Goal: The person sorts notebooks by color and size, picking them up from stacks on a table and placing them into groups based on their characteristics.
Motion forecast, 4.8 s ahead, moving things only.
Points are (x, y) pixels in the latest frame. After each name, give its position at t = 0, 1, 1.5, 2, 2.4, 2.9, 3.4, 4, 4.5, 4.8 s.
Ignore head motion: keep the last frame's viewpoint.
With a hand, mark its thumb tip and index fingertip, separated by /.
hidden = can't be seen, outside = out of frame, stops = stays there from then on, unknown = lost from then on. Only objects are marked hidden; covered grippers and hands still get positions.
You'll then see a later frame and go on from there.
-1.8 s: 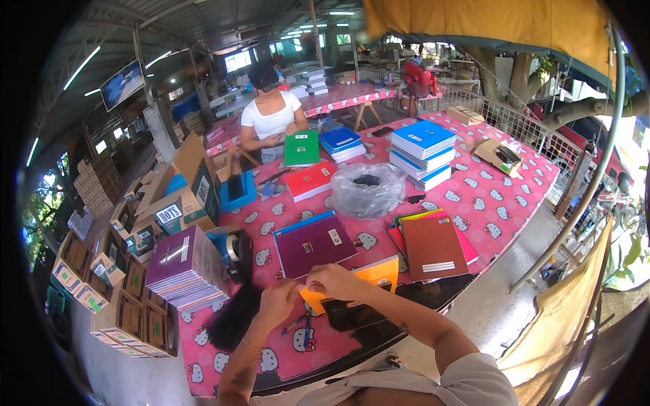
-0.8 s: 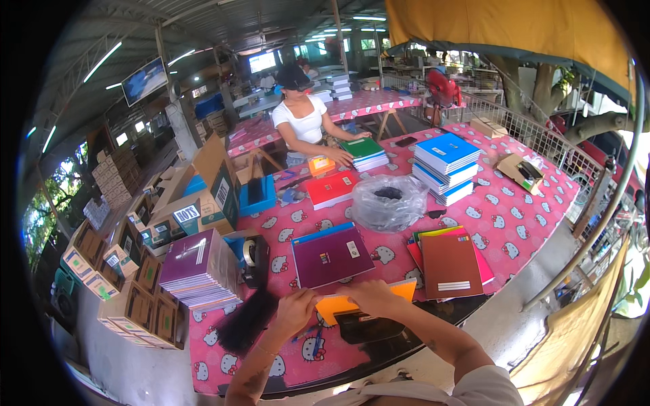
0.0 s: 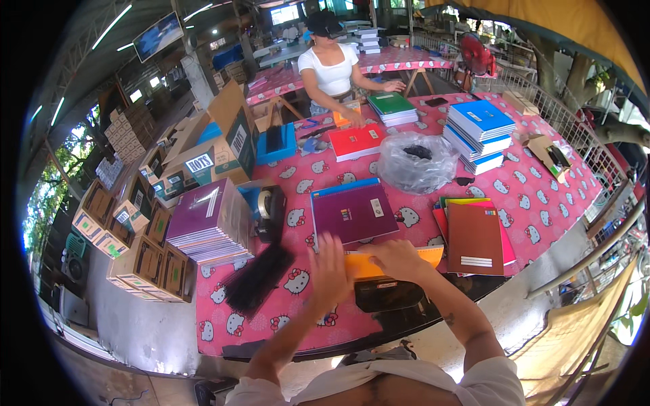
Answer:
orange spiral notebook: (391, 263) (365, 266) (388, 264) (382, 263) (388, 262) (389, 261) (367, 259) (405, 274) (405, 276) (409, 279)
blue-handled cutting pliers: (327, 304) (327, 304) (327, 304) (327, 304) (327, 304) (327, 304) (327, 304) (332, 292) (344, 289) (344, 278)
left hand: (359, 269)/(339, 241) (374, 294)/(359, 265) (376, 261)/(369, 243) (389, 271)/(375, 243) (394, 256)/(379, 227) (407, 249)/(393, 218) (430, 271)/(423, 238) (340, 291)/(329, 282) (329, 283)/(347, 283) (334, 278)/(347, 272)
right hand: (371, 260)/(360, 250) (392, 263)/(391, 225) (413, 262)/(407, 253) (409, 259)/(401, 248) (407, 263)/(401, 252) (406, 263)/(399, 254) (408, 262)/(403, 254) (374, 308)/(365, 296) (362, 259)/(365, 254) (361, 263)/(364, 257)

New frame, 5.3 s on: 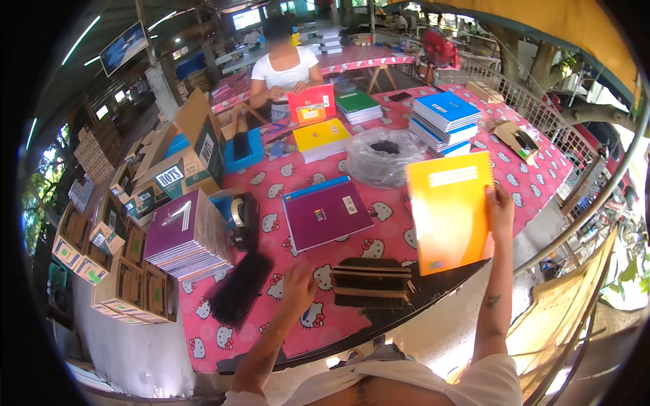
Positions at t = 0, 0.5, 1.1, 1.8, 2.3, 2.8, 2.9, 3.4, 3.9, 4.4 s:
orange spiral notebook: (451, 211) (452, 225) stops
purple spiral notebook: (327, 215) (351, 217) (405, 244) (380, 263) (376, 265) (373, 265) (375, 263) (374, 259) (373, 259) (366, 259)
left hand: (319, 283)/(317, 267) (340, 245)/(349, 230) (358, 250)/(359, 227) (282, 272)/(275, 269) (289, 272)/(286, 264) (310, 271)/(309, 263) (311, 270)/(309, 261) (312, 264)/(311, 255) (320, 261)/(319, 250) (343, 277)/(321, 250)
right hand: (482, 191)/(481, 193) (399, 215)/(384, 221) (432, 266)/(429, 258) (395, 277)/(400, 259) (331, 275)/(330, 262) (328, 265)/(324, 259) (328, 264)/(324, 258) (330, 263)/(325, 256) (333, 265)/(329, 256) (344, 258)/(338, 252)

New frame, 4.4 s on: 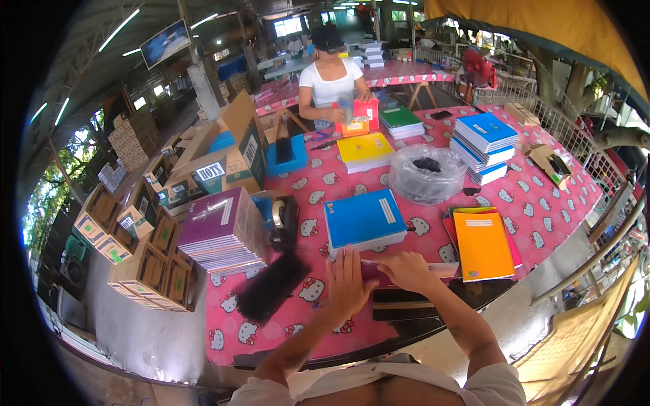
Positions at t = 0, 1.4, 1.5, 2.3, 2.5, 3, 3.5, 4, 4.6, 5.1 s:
purple spiral notebook: (401, 271) (402, 268) (400, 268) (402, 276) (397, 275) (389, 271) (388, 274) (400, 282) (415, 279) (422, 280)
blue-handled cutting pliers: (337, 306) (337, 306) (337, 306) (337, 306) (337, 306) (337, 306) (337, 306) (337, 306) (353, 305) (351, 287)
left hand: (376, 287)/(359, 258) (400, 291)/(386, 260) (399, 286)/(384, 254) (400, 270)/(379, 241) (406, 279)/(391, 249) (424, 288)/(418, 256) (443, 289)/(439, 255) (382, 294)/(372, 279) (341, 299)/(351, 295) (350, 296)/(347, 284)
right hand: (381, 268)/(375, 261) (395, 268)/(392, 247) (395, 269)/(391, 247) (423, 275)/(419, 266) (419, 276)/(415, 266) (420, 275)/(416, 265) (426, 276)/(420, 266) (391, 330)/(395, 319) (369, 271)/(373, 266) (379, 275)/(380, 267)

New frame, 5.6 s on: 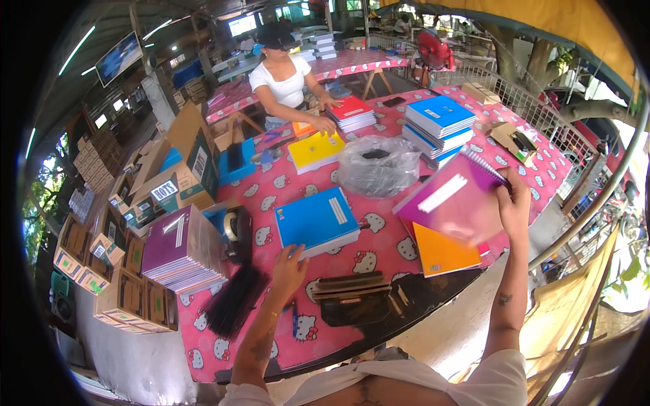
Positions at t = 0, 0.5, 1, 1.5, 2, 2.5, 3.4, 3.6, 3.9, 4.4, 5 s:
purple spiral notebook: (455, 200) (482, 198) (434, 252) (435, 240) (483, 263) (493, 252) (478, 249) (480, 248) (478, 249) (474, 221) (442, 222)
stack of assorted colored notebooks: (447, 249) (447, 249) (447, 249) (449, 234) (500, 241) (504, 232) (487, 233) (489, 232) (485, 234) (476, 221) (443, 223)
left hand: (306, 261)/(302, 249) (397, 245)/(395, 225) (424, 253)/(401, 239) (421, 231)/(415, 228) (469, 245)/(467, 220) (485, 236)/(478, 201) (465, 240)/(465, 229) (469, 238)/(466, 228) (466, 243)/(464, 236) (459, 215)/(456, 213) (387, 229)/(374, 218)
right hand: (495, 186)/(491, 177) (489, 178)/(487, 169) (459, 212)/(468, 206) (461, 222)/(456, 214) (514, 255)/(529, 230) (516, 248)/(532, 228) (506, 253)/(519, 232) (505, 251)/(519, 233) (502, 256)/(516, 237) (493, 201)/(489, 199) (445, 206)/(457, 191)

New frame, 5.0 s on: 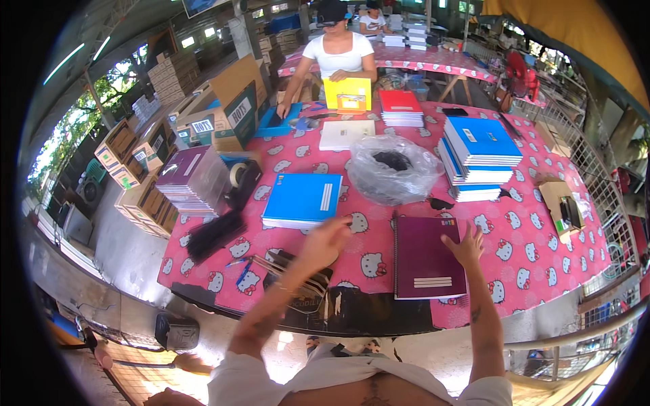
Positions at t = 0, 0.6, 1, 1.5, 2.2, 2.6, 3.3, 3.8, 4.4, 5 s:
light blue spiral notebook: (303, 197) (306, 197) (291, 204) (324, 269) (310, 274) (275, 268) (293, 267) stops
dark slotted notebook holder: (295, 281) (303, 291) stops
left hand: (351, 236)/(345, 219) (297, 223)/(299, 216) (278, 195)/(278, 191) (292, 260)/(292, 255) (262, 274)/(256, 255) (233, 236)/(231, 231) (243, 248)/(243, 242) (246, 248)/(247, 243) (252, 248)/(253, 240) (270, 261)/(257, 229)
right hand: (435, 241)/(460, 230) (311, 294)/(309, 275) (336, 246)/(354, 229) (338, 289)/(342, 279) (325, 288)/(340, 278) (283, 284)/(297, 264) (258, 245)/(260, 242) (255, 251)/(257, 246) (277, 260)/(277, 252) (280, 257)/(278, 248)

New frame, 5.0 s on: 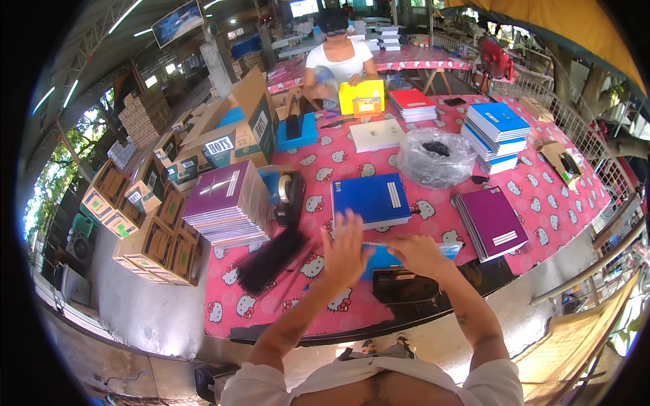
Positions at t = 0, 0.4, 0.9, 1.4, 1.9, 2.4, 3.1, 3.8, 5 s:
light blue spiral notebook: (406, 256) (400, 254) (404, 251) (397, 253) (403, 256) (405, 258) (392, 257) (388, 253) (423, 268)
left hand: (373, 261)/(355, 232) (381, 274)/(368, 246) (391, 272)/(379, 240) (402, 274)/(391, 244) (412, 263)/(399, 234) (404, 259)/(399, 240) (409, 276)/(410, 246) (435, 283)/(432, 249) (329, 281)/(329, 276)
right hand: (392, 252)/(387, 244) (403, 250)/(397, 240) (401, 252)/(395, 237) (417, 255)/(415, 225) (429, 258)/(424, 249) (428, 256)/(423, 248) (422, 259)/(417, 249) (421, 259)/(417, 250) (376, 254)/(384, 250)

